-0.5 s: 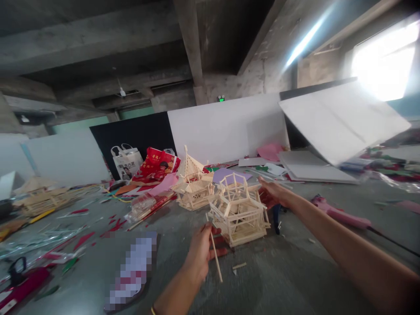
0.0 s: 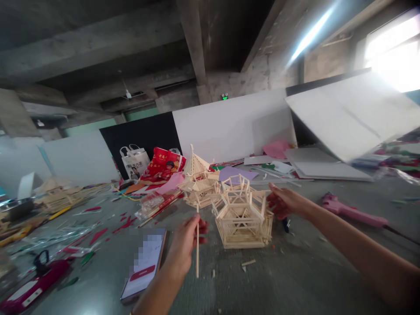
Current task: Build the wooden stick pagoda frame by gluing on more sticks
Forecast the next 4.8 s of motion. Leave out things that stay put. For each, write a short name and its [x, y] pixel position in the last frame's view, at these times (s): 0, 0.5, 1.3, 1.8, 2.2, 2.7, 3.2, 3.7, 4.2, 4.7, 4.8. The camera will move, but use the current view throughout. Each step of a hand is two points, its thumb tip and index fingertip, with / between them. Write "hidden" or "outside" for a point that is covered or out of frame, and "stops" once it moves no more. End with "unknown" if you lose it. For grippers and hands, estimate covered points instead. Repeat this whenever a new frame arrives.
thin wooden stick: [198, 241] [227, 182] [248, 172] [244, 174] [245, 183] [247, 185] [249, 187] [248, 188] [247, 189] [272, 171] [268, 181]
left hand: [201, 214]/[203, 223] [231, 170]/[230, 175] [236, 163]/[237, 166] [238, 162]/[238, 168] [225, 171]/[224, 172] [223, 176]/[227, 176] [221, 178]/[230, 177] [221, 178]/[230, 178] [222, 179]/[230, 178] [203, 203]/[204, 202] [204, 224]/[205, 226]

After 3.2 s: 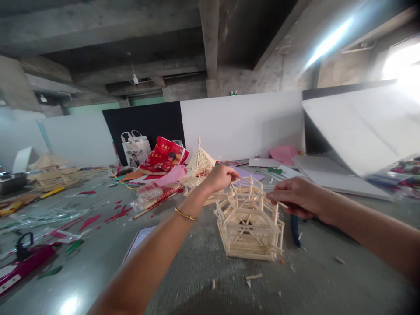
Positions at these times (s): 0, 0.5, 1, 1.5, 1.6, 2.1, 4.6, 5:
open-topped hexagonal stick frame: [249, 221] [249, 221] [249, 221] [249, 221] [249, 221] [253, 222] [245, 214] [245, 214]
thin wooden stick: [261, 192] [260, 192] [260, 193] [289, 176] [281, 187] [284, 198] [262, 199] [261, 200]
left hand: [229, 177]/[239, 178] [229, 177]/[239, 178] [230, 178]/[238, 179] [208, 203]/[208, 202] [207, 227]/[207, 227] [217, 234]/[220, 235] [223, 175]/[230, 175] [225, 178]/[235, 177]
right hand: [266, 195]/[278, 205] [263, 197]/[275, 205] [262, 196]/[271, 205] [287, 183]/[291, 191] [283, 191]/[287, 196] [287, 203]/[289, 210] unknown

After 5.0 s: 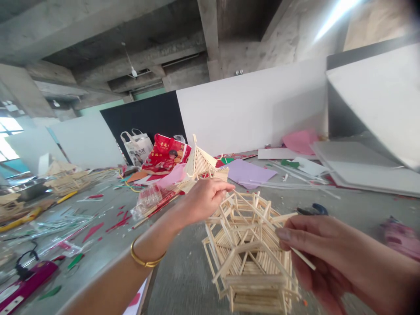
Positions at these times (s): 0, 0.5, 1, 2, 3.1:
right hand: [275, 235]/[283, 255] [275, 233]/[277, 250] [270, 235]/[279, 254] [268, 236]/[277, 267] [268, 234]/[281, 262]

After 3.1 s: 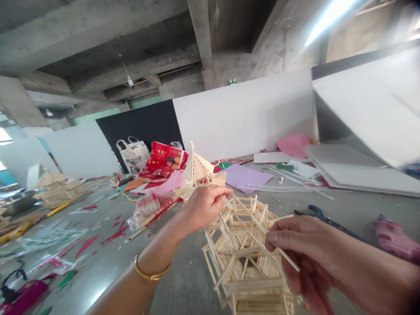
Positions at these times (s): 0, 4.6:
wooden stick pagoda with pointed roof: [201, 174] [184, 183]
thin wooden stick: [265, 233] [244, 158]
left hand: [224, 198]/[235, 194] [175, 195]/[174, 204]
right hand: [265, 235]/[279, 262] [240, 167]/[239, 169]

